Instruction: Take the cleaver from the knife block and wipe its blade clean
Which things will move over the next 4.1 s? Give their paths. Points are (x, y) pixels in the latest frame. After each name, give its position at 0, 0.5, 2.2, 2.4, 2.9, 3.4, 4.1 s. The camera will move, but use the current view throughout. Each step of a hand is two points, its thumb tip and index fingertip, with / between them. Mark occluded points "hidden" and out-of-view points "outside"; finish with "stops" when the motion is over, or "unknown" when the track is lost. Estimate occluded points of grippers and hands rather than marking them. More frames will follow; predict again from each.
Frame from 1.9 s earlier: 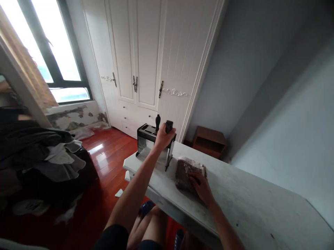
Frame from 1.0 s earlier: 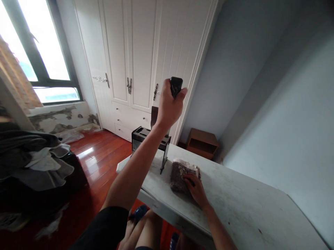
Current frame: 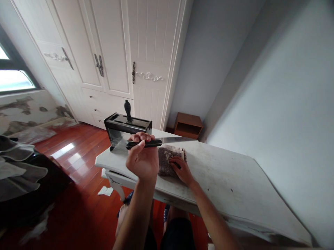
steel cleaver with black handle: (166, 141) (175, 149) (201, 160) (198, 161) (194, 160) (182, 151) (178, 154)
brown and white patterned cloth: (170, 160) (170, 160) (198, 176) (197, 178) (199, 177) (213, 163) (180, 148)
left hand: (144, 143)/(138, 144) (146, 150)/(145, 158) (177, 157)/(179, 158) (179, 163)/(179, 166) (185, 173)/(180, 176) (179, 167)/(175, 169) (175, 165)/(173, 166)
right hand: (172, 163)/(169, 162) (179, 172)/(176, 168) (207, 173)/(201, 174) (206, 174)/(201, 175) (208, 170)/(201, 168) (216, 168)/(217, 162) (182, 159)/(179, 151)

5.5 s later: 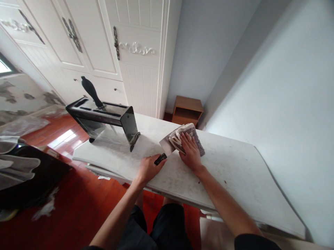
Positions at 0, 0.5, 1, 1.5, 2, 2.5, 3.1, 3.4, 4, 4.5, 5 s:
steel cleaver with black handle: (169, 145) (167, 145) (170, 146) (166, 141) (165, 140) (164, 140) (167, 142) (167, 140) (170, 137) (173, 135) (173, 134)
brown and white patterned cloth: (186, 139) (175, 142) (190, 133) (184, 135) (191, 142) (178, 159) (184, 146) (189, 143) (185, 149) (178, 155) (176, 156)
left hand: (165, 159)/(163, 160) (163, 158)/(161, 163) (166, 159)/(162, 165) (164, 156)/(162, 162) (163, 155)/(159, 163) (162, 155)/(159, 163) (164, 159)/(160, 164) (163, 161)/(162, 161) (162, 158)/(161, 152) stops
right hand: (182, 150)/(179, 136) (175, 158)/(168, 146) (187, 145)/(189, 133) (184, 148)/(185, 137) (193, 142)/(195, 138) (179, 157)/(175, 148) (189, 145)/(190, 141) (194, 142)/(195, 140) (186, 146)/(190, 143) (178, 154)/(180, 154) (175, 156)/(179, 158)

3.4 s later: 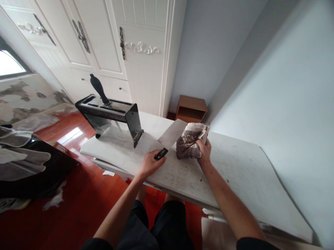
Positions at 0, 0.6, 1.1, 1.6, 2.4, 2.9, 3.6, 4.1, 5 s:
steel cleaver with black handle: (170, 138) (172, 134) (176, 133) (175, 132) (172, 131) (170, 131) (173, 133) (175, 134) (172, 133)
brown and white patterned cloth: (191, 141) (188, 146) (180, 152) (178, 153) (187, 147) (201, 141) (187, 148) (186, 150) (191, 148)
left hand: (165, 157)/(164, 158) (164, 155)/(163, 149) (166, 156)/(166, 148) (166, 157)/(166, 148) (166, 154)/(166, 150) (166, 154)/(166, 150) (167, 155)/(167, 154) stops
right hand: (197, 140)/(197, 138) (189, 144)/(192, 141) (180, 151)/(182, 151) (177, 153)/(181, 155) (191, 146)/(193, 138) (207, 140)/(206, 136) (182, 148)/(178, 139) (177, 149)/(176, 141) (179, 155)/(173, 150)

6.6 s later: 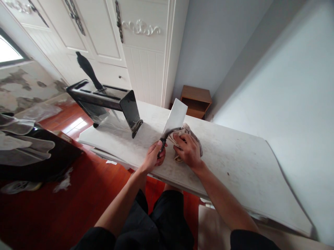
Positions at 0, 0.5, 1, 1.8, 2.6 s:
steel cleaver with black handle: (172, 123) (173, 128) (172, 126) (170, 124) (171, 130)
brown and white patterned cloth: (187, 139) (200, 137) (187, 136) (188, 139) (186, 139)
left hand: (162, 141)/(166, 146) (168, 145)/(166, 147) unknown
right hand: (176, 144)/(172, 135) (205, 130)/(206, 123) (175, 146)/(170, 138) (185, 140)/(182, 133) (188, 142)/(191, 131)

